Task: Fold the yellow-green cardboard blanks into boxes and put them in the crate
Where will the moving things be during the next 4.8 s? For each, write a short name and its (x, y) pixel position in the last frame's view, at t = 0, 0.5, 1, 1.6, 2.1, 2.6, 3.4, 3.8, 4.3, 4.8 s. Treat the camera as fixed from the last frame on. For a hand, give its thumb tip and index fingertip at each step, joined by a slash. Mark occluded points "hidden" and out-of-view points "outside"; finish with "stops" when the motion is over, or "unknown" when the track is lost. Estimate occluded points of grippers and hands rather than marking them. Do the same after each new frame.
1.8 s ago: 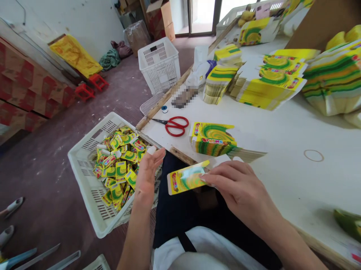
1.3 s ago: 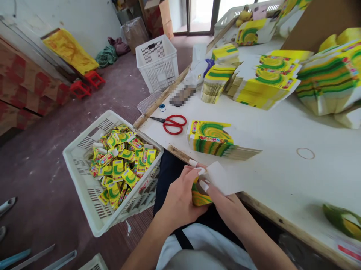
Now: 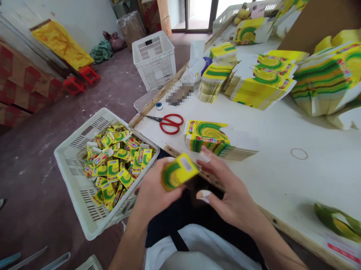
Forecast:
yellow-green cardboard box blank: (208, 132) (208, 132) (200, 141) (152, 154) (211, 179) (222, 175) (220, 174) (222, 174) (218, 182) (197, 165)
left hand: (179, 180)/(171, 160) (169, 170)/(160, 157) (175, 154)/(185, 146) (151, 152)/(147, 149) (196, 159)/(200, 169) (219, 161)/(216, 163) (220, 159)/(219, 162) (219, 161)/(219, 163) (222, 162)/(227, 139) (179, 144)/(184, 149)
right hand: (200, 185)/(199, 155) (224, 145)/(220, 129) (214, 169)/(202, 153) (225, 148)/(218, 142) (246, 129)/(237, 121) (237, 128)/(224, 125) (246, 121)/(238, 115) (194, 127)/(182, 127) (145, 162)/(144, 158) (185, 153)/(174, 154)

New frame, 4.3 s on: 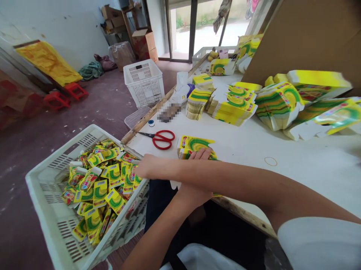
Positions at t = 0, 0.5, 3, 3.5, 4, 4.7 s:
yellow-green cardboard box blank: (213, 194) (193, 179) (160, 190) (155, 195) (168, 189) (172, 191)
left hand: (214, 174)/(216, 153) (175, 159)/(179, 164) unknown
right hand: (140, 180)/(139, 175) (183, 168)/(172, 170) (169, 235)/(174, 193) (165, 225)/(168, 182) (176, 206)/(174, 188) (192, 198)/(175, 194)

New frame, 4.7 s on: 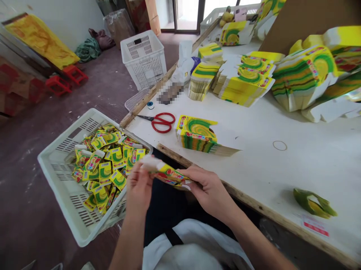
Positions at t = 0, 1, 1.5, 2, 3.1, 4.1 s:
yellow-green cardboard box blank: (166, 173) (177, 188) (177, 181) (181, 180) hidden hidden
yellow-green cardboard box blank: (197, 128) (197, 128) (197, 128) (197, 128) (195, 127) (180, 170)
left hand: (144, 166)/(148, 159) (185, 194)/(178, 169) (177, 191)/(171, 165) (177, 190)/(174, 165) (179, 182)/(174, 164) (156, 200)/(146, 151)
right hand: (187, 179)/(170, 176) (181, 188)/(167, 172) (190, 186)/(172, 180) (183, 190)/(175, 169) (207, 147)/(210, 128) (194, 173)/(180, 178)

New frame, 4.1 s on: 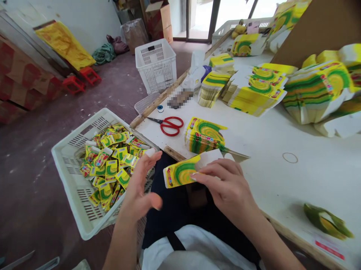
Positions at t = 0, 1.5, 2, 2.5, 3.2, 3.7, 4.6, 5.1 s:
yellow-green cardboard box blank: (189, 172) (165, 181) (166, 180) (168, 179) (192, 189) (192, 182) (190, 187) (147, 161)
green partly peeled fruit: (327, 221) hidden hidden (243, 182) (239, 178) stops
left hand: (167, 197)/(157, 151) (178, 179)/(160, 161) unknown

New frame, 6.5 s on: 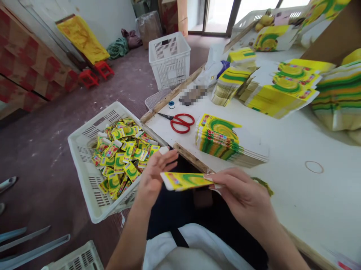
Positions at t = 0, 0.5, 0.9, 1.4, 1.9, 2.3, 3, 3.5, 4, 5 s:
yellow-green cardboard box blank: (187, 181) (200, 184) (193, 184) (194, 184) (197, 177) (194, 176) (141, 149) hidden hidden hidden
yellow-green cardboard box blank: (219, 130) (219, 130) (219, 130) (219, 130) (219, 130) (219, 130) (218, 129) (223, 125) (172, 166) (201, 187)
left hand: (162, 183)/(171, 155) (202, 196)/(197, 167) (202, 194)/(202, 177) (196, 195)/(191, 166) (196, 187)/(187, 159) (186, 170)/(174, 161) (143, 154)/(130, 149) (183, 170)/(180, 160) (155, 159)/(177, 158) (201, 196)/(199, 172)
right hand: (215, 182)/(202, 182) (209, 177)/(204, 157) (199, 192)/(191, 169) (209, 191)/(192, 180) (204, 186)/(198, 178) (208, 189)/(200, 182) (237, 143)/(238, 125) (232, 145)/(243, 124) (184, 188)/(181, 171) (198, 176)/(191, 160)

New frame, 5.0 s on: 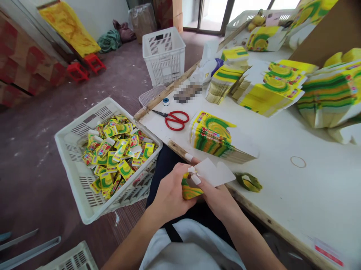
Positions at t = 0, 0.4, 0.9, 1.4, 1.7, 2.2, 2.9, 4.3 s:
yellow-green cardboard box blank: (195, 184) (188, 173) (188, 174) hidden hidden hidden hidden hidden
yellow-green cardboard box blank: (214, 126) (214, 126) (214, 126) (211, 126) (214, 126) (169, 165) (192, 177) (190, 176)
left hand: (194, 193)/(192, 169) (184, 183)/(181, 160) (188, 185)/(184, 167) (162, 159)/(140, 144) (186, 175)/(175, 154) (162, 166)/(173, 161) (195, 193)/(191, 166) (187, 188)/(184, 166)
right hand: (192, 173)/(185, 157) (195, 177)/(184, 160) (197, 182)/(189, 176) (227, 140)/(226, 126) (223, 144)/(232, 130) (184, 185)/(180, 172) (200, 177)/(210, 154) (196, 183)/(189, 171)

